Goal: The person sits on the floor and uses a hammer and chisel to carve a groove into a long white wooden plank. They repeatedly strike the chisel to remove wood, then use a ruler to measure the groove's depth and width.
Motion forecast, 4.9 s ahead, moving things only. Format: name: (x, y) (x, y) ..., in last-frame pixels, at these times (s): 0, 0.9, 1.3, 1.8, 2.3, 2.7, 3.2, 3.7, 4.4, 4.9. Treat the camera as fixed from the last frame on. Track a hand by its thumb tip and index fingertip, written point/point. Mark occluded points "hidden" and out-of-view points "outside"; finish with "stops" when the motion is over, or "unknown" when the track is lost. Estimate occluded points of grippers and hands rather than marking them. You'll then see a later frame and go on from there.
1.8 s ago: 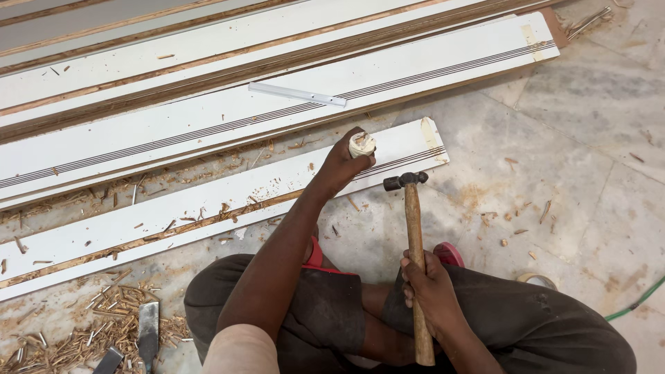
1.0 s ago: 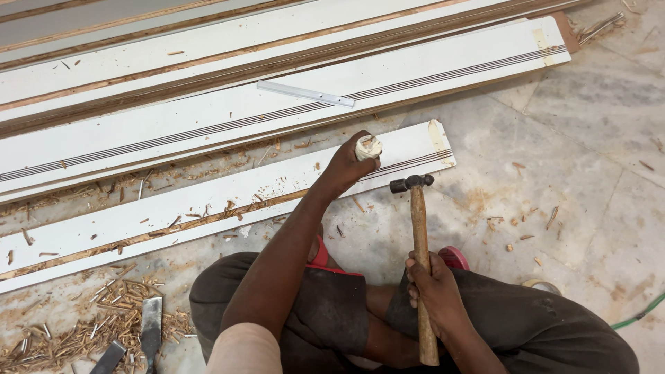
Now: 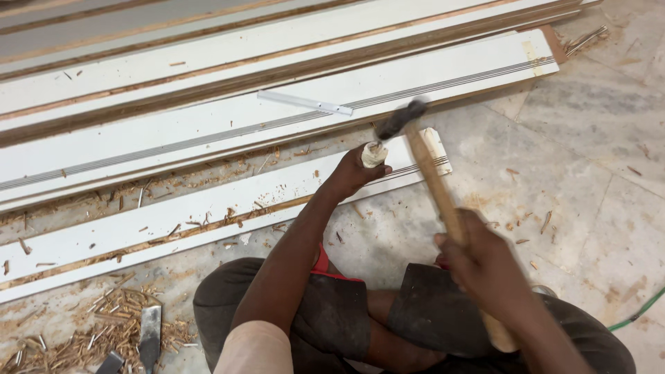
ball-peen hammer with wooden handle: (445, 206) (439, 219) (453, 217) (440, 222) (447, 219) (436, 222) (447, 218) (459, 213) (442, 226) (432, 228)
chisel with white taped handle: (370, 160) (374, 162) (382, 160) (379, 161) (377, 161) (373, 163) (373, 163) (369, 169) (287, 149) (336, 168)
left hand: (390, 170)/(384, 151) (394, 173)/(390, 156) (397, 175)/(388, 165) (395, 177)/(388, 161) (392, 179)/(388, 164) (387, 182)/(386, 162) (384, 181)/(380, 166) (380, 186)/(374, 168) (314, 152)/(301, 144) (361, 174)/(351, 171)
right hand: (436, 236)/(443, 230) (424, 237)/(427, 236) (443, 232)/(445, 229) (431, 241)/(432, 240) (435, 233)/(435, 232) (430, 236)/(429, 235) (434, 235)/(435, 234) (443, 224)/(444, 225) (428, 233)/(429, 234) (419, 236)/(422, 238)

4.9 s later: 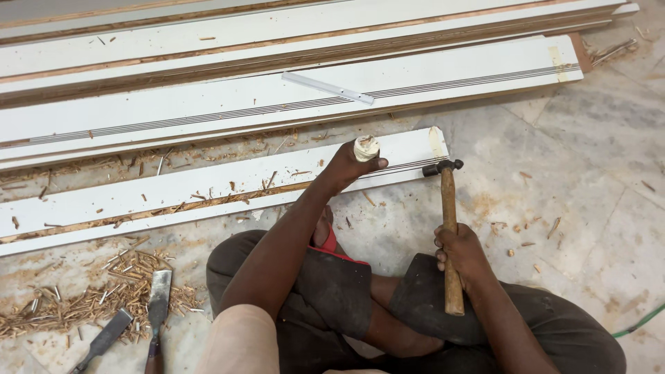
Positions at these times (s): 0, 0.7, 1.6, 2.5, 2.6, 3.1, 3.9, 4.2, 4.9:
ball-peen hammer with wooden handle: (450, 223) (450, 228) (464, 213) (478, 198) (507, 186) (453, 214) (457, 206) (467, 205) (466, 198)
chisel with white taped handle: (362, 155) (348, 153) (360, 161) (380, 159) (382, 160) (383, 161) (376, 165) (351, 165) (364, 155)
left hand: (386, 163)/(375, 159) (372, 159)/(363, 158) (382, 170)/(372, 162) (392, 174)/(392, 151) (393, 175)/(392, 153) (392, 176)/(392, 158) (382, 180)/(381, 162) (358, 179)/(356, 162) (379, 166)/(376, 146)
right hand: (436, 230)/(438, 233) (435, 238)/(438, 240) (457, 247)/(467, 234) (462, 223)/(464, 221) (465, 217)/(471, 213) (432, 231)/(435, 228) (429, 230)/(431, 226) (454, 224)/(456, 219) (450, 216)/(452, 212)

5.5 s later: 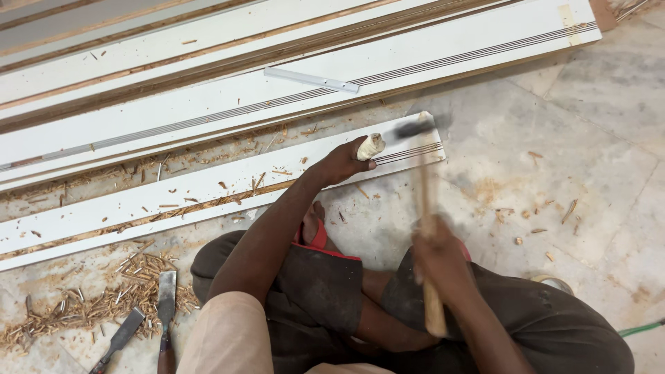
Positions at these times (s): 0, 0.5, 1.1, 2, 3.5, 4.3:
ball-peen hammer with wooden handle: (427, 213) (417, 219) (466, 191) (463, 192) (422, 199) (454, 185)
chisel with white taped handle: (365, 152) (363, 154) (360, 157) (350, 155) (353, 150) (356, 154)
left hand: (375, 166)/(375, 139) (373, 170)/(374, 146) (366, 173)/(369, 152) (363, 172)/(363, 147) (371, 161)/(365, 152) (370, 168)/(364, 157)
right hand: (412, 233)/(414, 227) (404, 238)/(407, 233) (445, 214)/(450, 206) (444, 213)/(447, 205) (405, 218)/(412, 212) (422, 214)/(429, 208)

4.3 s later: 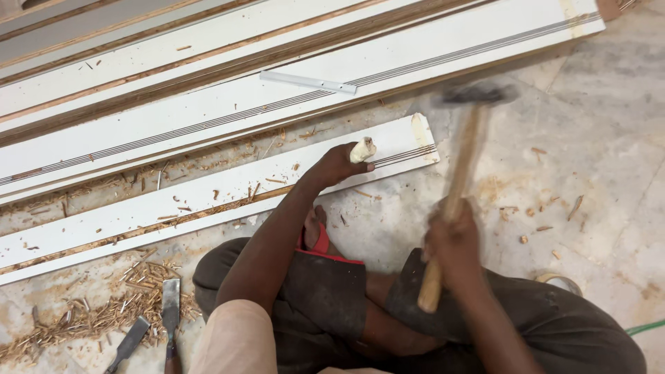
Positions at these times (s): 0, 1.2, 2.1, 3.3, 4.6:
ball-peen hammer with wooden handle: (457, 187) (452, 203) (493, 180) (568, 181) (640, 177)
chisel with white taped handle: (356, 155) (264, 178) (409, 127) (431, 148) (422, 147)
long white plank with chiseled groove: (220, 195) (223, 196) (286, 185) stops
left hand: (372, 169)/(365, 157) (286, 207)/(294, 152) (430, 135)/(423, 123) (448, 165)/(441, 144) (439, 165)/(436, 144)
right hand: (425, 218)/(432, 211) (433, 216)/(437, 214) (473, 196)/(475, 186) (530, 217)/(534, 213) (581, 217)/(587, 206)

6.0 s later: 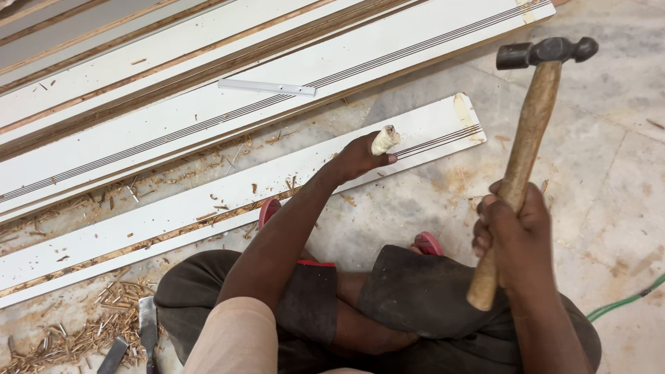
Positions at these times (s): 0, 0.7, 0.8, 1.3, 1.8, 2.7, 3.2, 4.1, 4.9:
ball-peen hammer with wooden handle: (519, 166) (519, 180) (506, 182) (476, 185) (468, 192) (453, 193) (512, 151) (456, 203) (477, 198)
chisel with white taped handle: (379, 145) (359, 137) (365, 130) (380, 138) (365, 145) (355, 149) (367, 150) (389, 130) (417, 133)
left hand: (397, 160)/(393, 140) (378, 149)/(368, 132) (384, 139)/(378, 119) (398, 149)/(396, 132) (387, 153)/(381, 137) (377, 157)/(371, 139) (387, 158)/(383, 141) (411, 143)/(403, 113) (426, 146)/(425, 124)
right hand: (489, 199)/(493, 194) (494, 199)/(496, 195) (485, 200)/(486, 194) (456, 206)/(459, 197) (450, 218)/(451, 207) (437, 222)/(438, 210) (473, 233)/(488, 218) (439, 226)/(445, 226) (460, 218)/(459, 216)

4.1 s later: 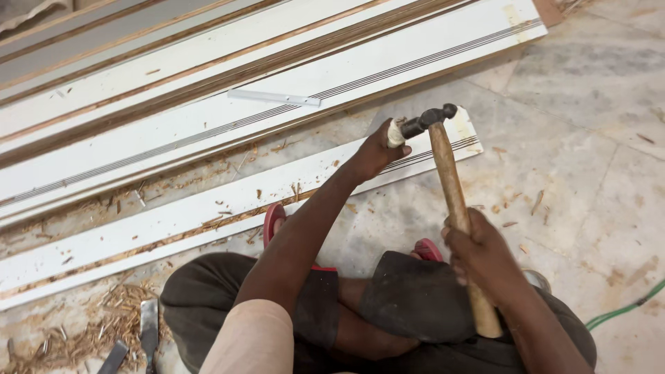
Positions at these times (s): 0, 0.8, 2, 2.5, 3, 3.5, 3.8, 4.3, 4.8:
ball-peen hammer with wooden handle: (457, 208) (477, 203) (533, 175) (493, 189) (475, 202) (453, 215) (470, 192) (478, 184) (470, 187)
chisel with white taped handle: (393, 138) (419, 142) (410, 135) (414, 139) (417, 140) (395, 152) (376, 146) (403, 138) (400, 140)
left hand: (413, 151)/(406, 123) (427, 155)/(426, 134) (423, 147)/(419, 122) (424, 151)/(422, 127) (424, 154)/(421, 131) (405, 164)/(400, 141) (385, 159)/(379, 139) (417, 150)/(419, 127) (416, 152)/(415, 127)
right hand: (442, 230)/(446, 230) (462, 222)/(460, 220) (501, 207)/(504, 202) (468, 216)/(473, 212) (456, 224)/(459, 220) (439, 229)/(441, 231) (453, 211)/(455, 209) (457, 210)/(462, 207) (452, 216)/(453, 206)

